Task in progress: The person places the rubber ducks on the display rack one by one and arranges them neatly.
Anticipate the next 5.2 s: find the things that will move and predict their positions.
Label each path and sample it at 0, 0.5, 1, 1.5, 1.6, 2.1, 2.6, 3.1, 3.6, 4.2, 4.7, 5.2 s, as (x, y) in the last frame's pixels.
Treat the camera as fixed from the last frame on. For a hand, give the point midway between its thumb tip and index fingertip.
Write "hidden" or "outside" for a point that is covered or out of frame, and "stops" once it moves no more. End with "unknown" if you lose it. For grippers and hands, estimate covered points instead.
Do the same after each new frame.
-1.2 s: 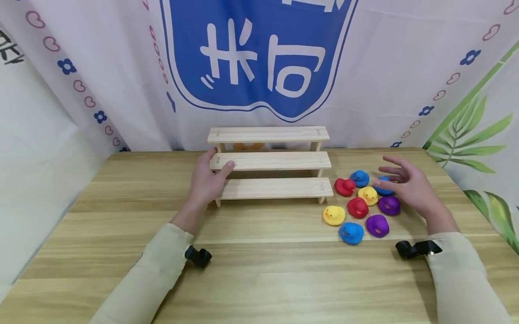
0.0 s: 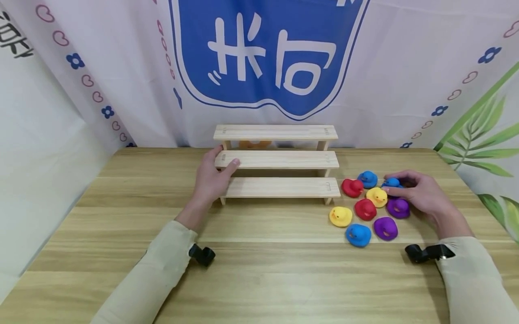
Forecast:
blue rubber duck: (392, 184) (392, 185) (392, 180) (391, 171) (389, 170) (372, 165) (351, 159) (326, 149) (307, 140) (284, 131) (263, 126) (252, 126)
right hand: (376, 180) (378, 180) (378, 174) (378, 168) (376, 167) (361, 162) (338, 157) (316, 148) (297, 139) (275, 130) (256, 125) (245, 125)

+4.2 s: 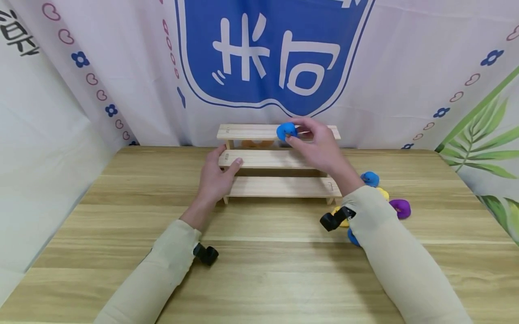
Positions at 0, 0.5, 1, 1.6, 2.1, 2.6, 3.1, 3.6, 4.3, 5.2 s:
blue rubber duck: (287, 131) (267, 126) (255, 126) (247, 127) stops
right hand: (278, 130) (260, 125) (248, 125) (240, 124) (240, 125) (251, 123) (275, 131) (310, 142) (348, 149) (359, 169)

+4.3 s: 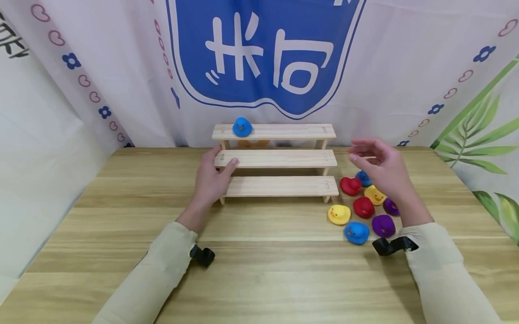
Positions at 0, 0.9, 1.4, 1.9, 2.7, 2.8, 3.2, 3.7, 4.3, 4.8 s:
blue rubber duck: (363, 178) (363, 178) (364, 176) (365, 176) (367, 168) (366, 166) (362, 159) (353, 151) (333, 133) (314, 129)
right hand: (343, 147) (355, 168) (352, 173) (353, 175) (354, 166) (354, 163) (353, 156) (342, 149) (325, 129) (306, 125)

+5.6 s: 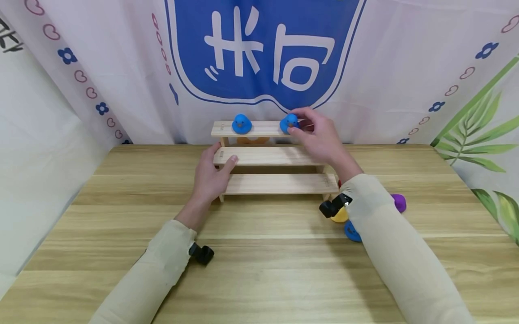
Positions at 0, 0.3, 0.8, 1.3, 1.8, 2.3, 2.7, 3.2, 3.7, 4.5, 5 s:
red rubber duck: (349, 184) (349, 184) (349, 184) (349, 184) (349, 184) (349, 184) (349, 184) (349, 184) (349, 184) (347, 182) (351, 171)
right hand: (281, 122) (279, 122) (280, 123) (289, 123) (312, 133) (334, 148) (343, 157) (343, 171) (342, 180) (339, 180) (342, 171)

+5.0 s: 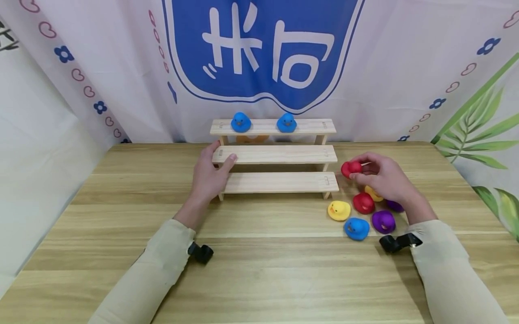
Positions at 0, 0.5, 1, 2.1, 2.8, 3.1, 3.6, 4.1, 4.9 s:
red rubber duck: (351, 169) (354, 162) (353, 155) (327, 128) (322, 123) stops
right hand: (342, 169) (344, 160) (343, 152) (317, 126) (311, 121) (311, 121) (313, 120) (325, 126) (357, 158)

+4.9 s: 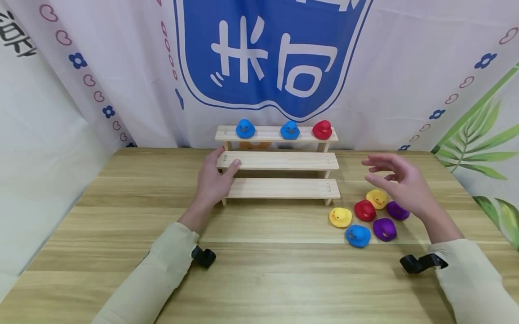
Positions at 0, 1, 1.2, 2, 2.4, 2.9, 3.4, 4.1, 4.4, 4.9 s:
yellow rubber duck: (377, 199) (377, 199) (377, 199) (376, 200) (377, 196) (378, 189) (369, 181) (333, 163) (311, 159) (278, 154)
right hand: (358, 165) (367, 193) (366, 195) (364, 199) (366, 194) (367, 187) (359, 178) (323, 161) (303, 157) (271, 153)

